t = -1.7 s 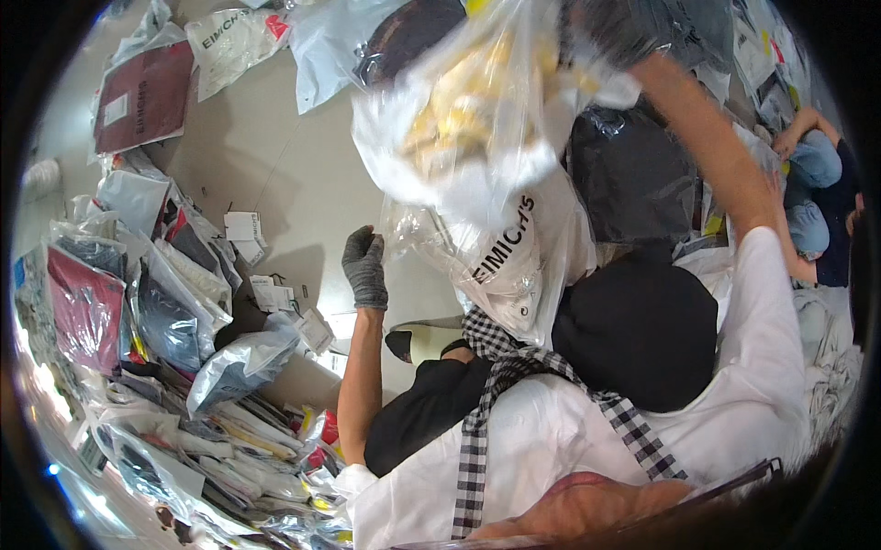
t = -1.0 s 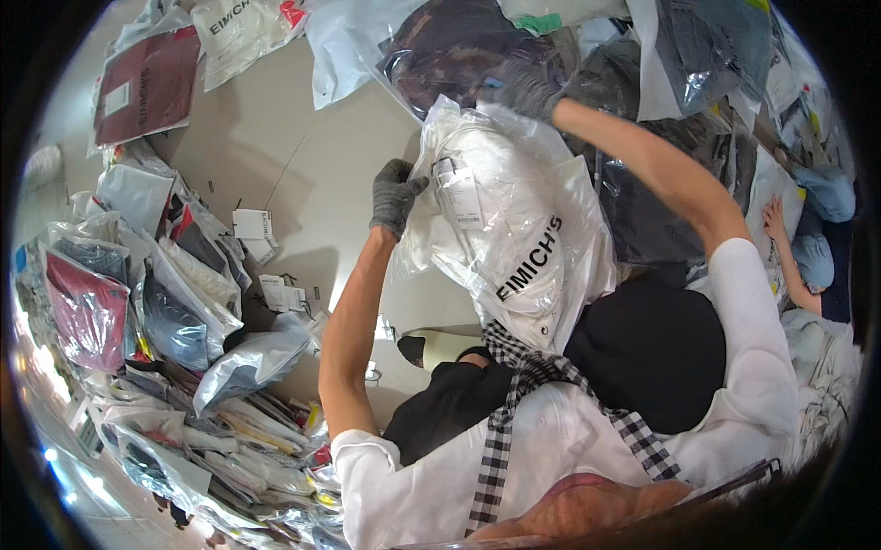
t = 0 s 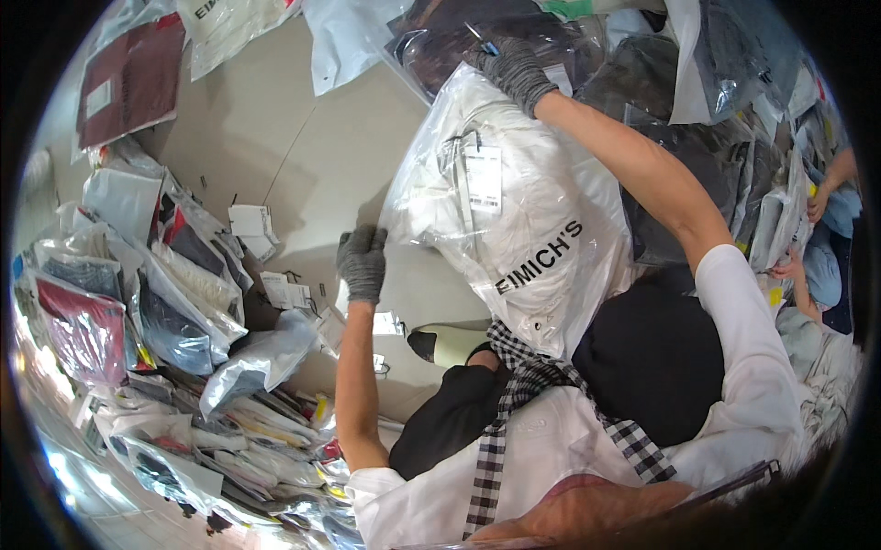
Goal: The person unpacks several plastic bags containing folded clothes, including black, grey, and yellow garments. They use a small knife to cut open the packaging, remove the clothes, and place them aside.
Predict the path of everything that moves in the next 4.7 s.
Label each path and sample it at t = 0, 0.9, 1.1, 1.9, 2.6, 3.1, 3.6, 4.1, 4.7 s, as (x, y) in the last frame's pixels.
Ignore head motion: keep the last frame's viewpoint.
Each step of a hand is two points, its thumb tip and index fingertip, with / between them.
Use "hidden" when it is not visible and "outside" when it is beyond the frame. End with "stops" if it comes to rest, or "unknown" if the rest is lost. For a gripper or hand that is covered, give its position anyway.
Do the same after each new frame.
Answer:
clear EIMICH'S bag with white garment: (512, 209) (520, 221) (521, 222) (521, 224) (519, 225) (509, 204) (504, 195) (501, 191) (500, 199)
small blue-handled snips: (486, 45) hidden hidden hidden (493, 166) (489, 237) (473, 236) (447, 230) (448, 255)
white paper tag with black string: (483, 179) (484, 191) (490, 194) hidden hidden (485, 195) (479, 196) (478, 200) (477, 206)
left hand: (385, 233)/(374, 229) (417, 204)/(412, 204) (437, 208)/(428, 211) (477, 172)/(465, 170) (472, 192)/(471, 192) (437, 233)/(424, 217) (425, 236)/(409, 229) (426, 241)/(408, 236) (412, 266)/(391, 275)
right hand: (460, 56)/(473, 47) (458, 159)/(436, 150) (459, 152)/(443, 142) (515, 191)/(503, 181) (498, 174)/(490, 158) (476, 221)/(474, 254) (467, 218)/(455, 244) (443, 220)/(445, 241) (445, 245)/(438, 274)

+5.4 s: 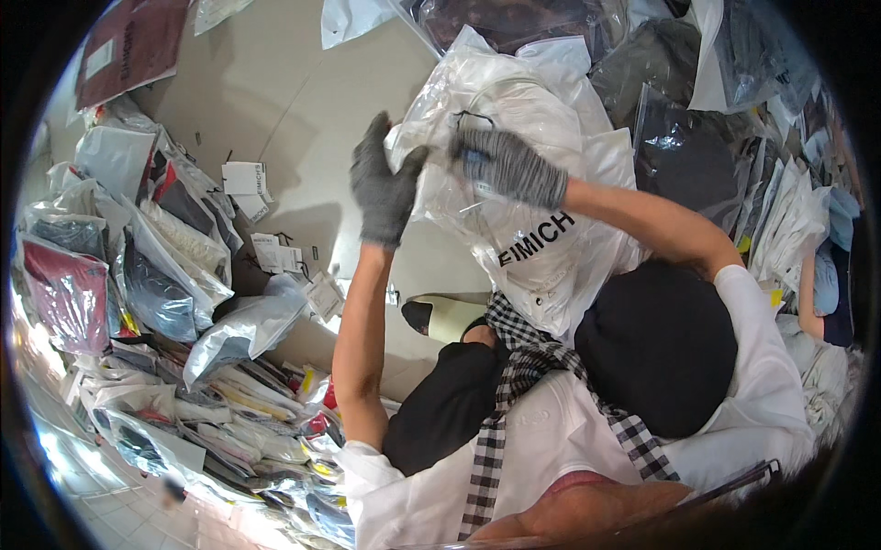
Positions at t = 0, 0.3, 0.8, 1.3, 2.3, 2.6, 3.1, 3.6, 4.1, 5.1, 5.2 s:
clear EIMICH'S bag with white garment: (516, 192) (545, 185) (542, 194) (537, 201) (535, 196) (524, 200) (521, 198) (525, 166) (547, 159) (497, 199) (494, 200)
small blue-handled snips: (471, 155) (449, 94) (499, 117) (508, 142) (460, 164) (461, 172) (453, 193) (468, 200) (463, 233) (447, 194) (438, 192)
white paper tag with black string: (495, 162) (496, 160) (485, 137) (478, 141) hidden hidden hidden hidden hidden (289, 180) (289, 180)
left hand: (423, 149)/(387, 121) (447, 137)/(453, 136) (440, 123)/(439, 126) (462, 118)/(456, 115) (427, 168)/(425, 165) (420, 180)/(416, 179) (418, 204)/(413, 202) (345, 163)/(335, 152) (482, 149)/(486, 123) (385, 211)/(379, 209) (386, 212)/(378, 210)
right hand: (450, 171)/(454, 159) (450, 106)/(447, 95) (492, 126)/(489, 114) (504, 150)/(498, 131) (445, 154)/(454, 178) (438, 160)/(452, 190) (435, 177)/(445, 208) (471, 209)/(453, 180) (482, 230)/(471, 222) (435, 209)/(415, 184) (425, 210)/(403, 182)

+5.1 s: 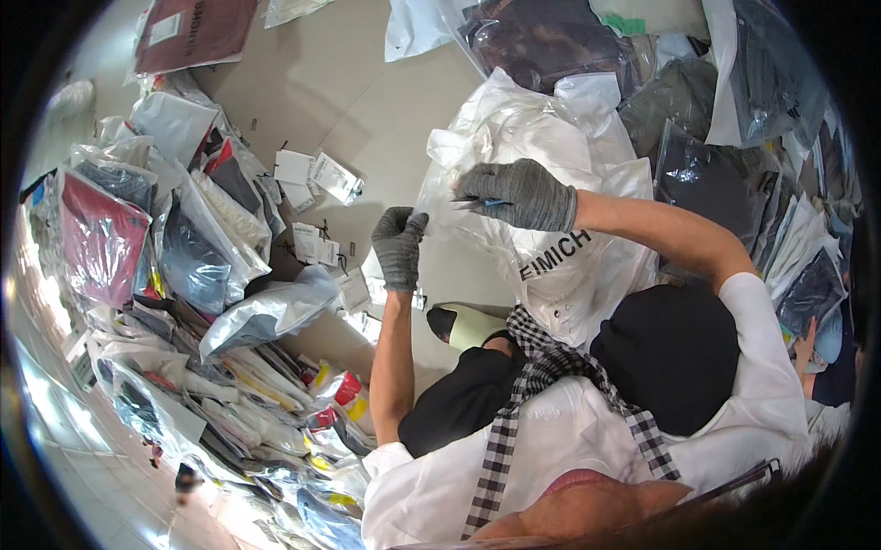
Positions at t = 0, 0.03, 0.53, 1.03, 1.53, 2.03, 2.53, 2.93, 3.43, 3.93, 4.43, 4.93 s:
clear EIMICH'S bag with white garment: (530, 199) (528, 198) (541, 221) (479, 222) outside outside outside outside outside outside hidden hidden
small blue-handled snips: (485, 202) (477, 198) (405, 220) (416, 104) hidden hidden hidden (530, 163) (380, 148) (395, 91) (423, 150) (439, 180)
EIMICH'S bag with cream garment and red size sticker: (622, 186) (622, 186) (622, 186) (622, 186) (622, 186) (596, 207) (531, 158) (521, 169) (507, 174) (509, 164) (486, 174) (486, 193)
white paper tag with black string: hidden hidden hidden hidden hidden hidden (420, 118) (465, 199) (470, 196) (460, 180) (453, 186) (410, 200)
left hand: (425, 217)/(418, 215) (426, 217)/(419, 215) (378, 237)/(348, 225) (257, 234)/(231, 256) outside (551, 119)/(538, 87) (381, 227)/(370, 228) (431, 216)/(417, 209) (388, 166)/(390, 166) (445, 254)/(445, 254) (438, 231)/(428, 228) (454, 187)/(438, 174)
right hand: (473, 214)/(458, 191) (465, 213)/(448, 187) (409, 216)/(401, 196) (399, 111)/(401, 90) unknown

